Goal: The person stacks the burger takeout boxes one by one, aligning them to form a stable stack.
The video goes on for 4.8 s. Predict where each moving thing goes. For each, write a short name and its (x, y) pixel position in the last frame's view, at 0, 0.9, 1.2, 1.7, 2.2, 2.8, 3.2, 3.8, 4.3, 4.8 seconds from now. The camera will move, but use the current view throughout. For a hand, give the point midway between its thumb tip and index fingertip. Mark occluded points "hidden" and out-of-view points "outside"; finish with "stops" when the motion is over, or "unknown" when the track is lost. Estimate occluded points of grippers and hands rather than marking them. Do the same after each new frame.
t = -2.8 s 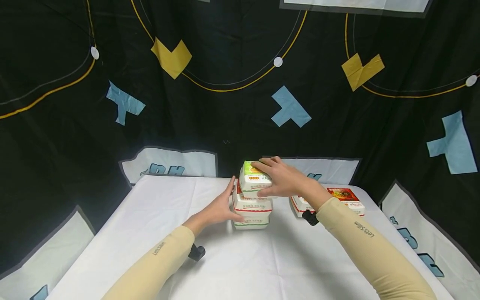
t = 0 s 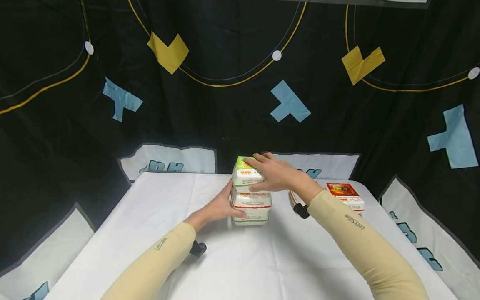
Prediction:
left hand: (239, 193) (239, 194) (239, 193) (233, 178) (239, 169) stops
right hand: (241, 174) (242, 175) (244, 176) (244, 176) (244, 176) (245, 177) (246, 176) (260, 172) (272, 170) (282, 175)

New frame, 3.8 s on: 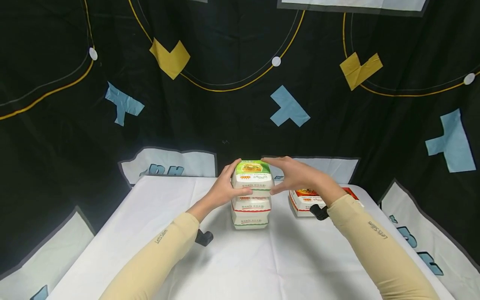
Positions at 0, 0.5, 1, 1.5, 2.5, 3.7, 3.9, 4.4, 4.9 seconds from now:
right hand: (260, 176) (272, 174) (282, 178) (285, 184) (289, 195) (291, 199) (291, 200) (291, 200) (290, 196)

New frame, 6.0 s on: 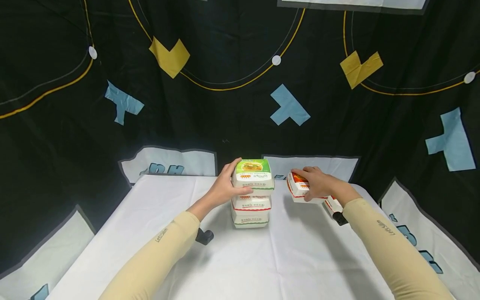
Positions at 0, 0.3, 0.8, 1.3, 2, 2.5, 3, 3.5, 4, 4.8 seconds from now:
red-topped burger box: (307, 187) (305, 184) (304, 180) (302, 175) (299, 164) (295, 160) (288, 157) (282, 154) (274, 153) (264, 155)
right hand: (291, 183) (290, 182) (289, 178) (288, 173) (286, 164) (281, 158) (275, 155) (268, 152) (260, 153) (249, 154)

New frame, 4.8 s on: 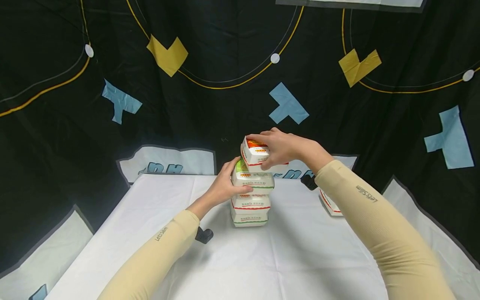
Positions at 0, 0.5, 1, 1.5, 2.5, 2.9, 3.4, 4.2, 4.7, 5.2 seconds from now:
red-topped burger box: (263, 154) (257, 155) (255, 157) stops
left hand: (241, 171) (242, 171) (241, 169) (241, 170) (240, 169) (239, 168) (234, 158) (237, 155) stops
right hand: (248, 153) (242, 153) (239, 154) (241, 158) (244, 158) (243, 159) (242, 159) (243, 158) (250, 153) (266, 150)

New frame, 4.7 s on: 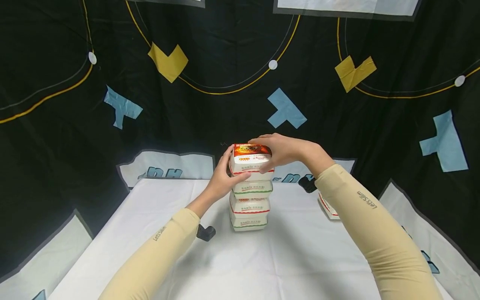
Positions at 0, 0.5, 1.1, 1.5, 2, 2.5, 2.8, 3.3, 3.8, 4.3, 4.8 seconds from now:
red-topped burger box: (331, 208) (331, 208) (331, 208) (331, 208) (331, 208) (331, 208) (331, 208) (331, 208) (331, 208) (341, 204) (341, 206)
right hand: (249, 157) (264, 153) (286, 158) (296, 164) (307, 176) (314, 185) (318, 190) (321, 197) (326, 202) (327, 204) (329, 206)

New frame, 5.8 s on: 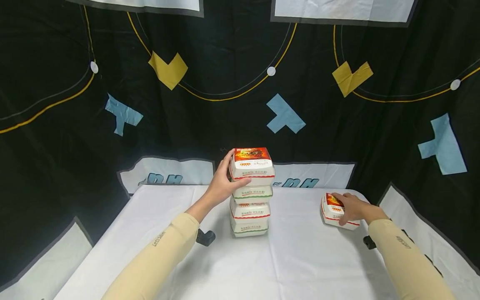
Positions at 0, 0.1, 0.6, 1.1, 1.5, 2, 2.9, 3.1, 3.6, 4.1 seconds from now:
red-topped burger box: (341, 211) (340, 211) (339, 209) (337, 205) (337, 202) (334, 198) (328, 186) (326, 184) (319, 177) (313, 168)
right hand: (328, 209) (328, 209) (326, 206) (324, 202) (324, 199) (321, 195) (314, 185) (312, 183) (307, 176) (301, 166)

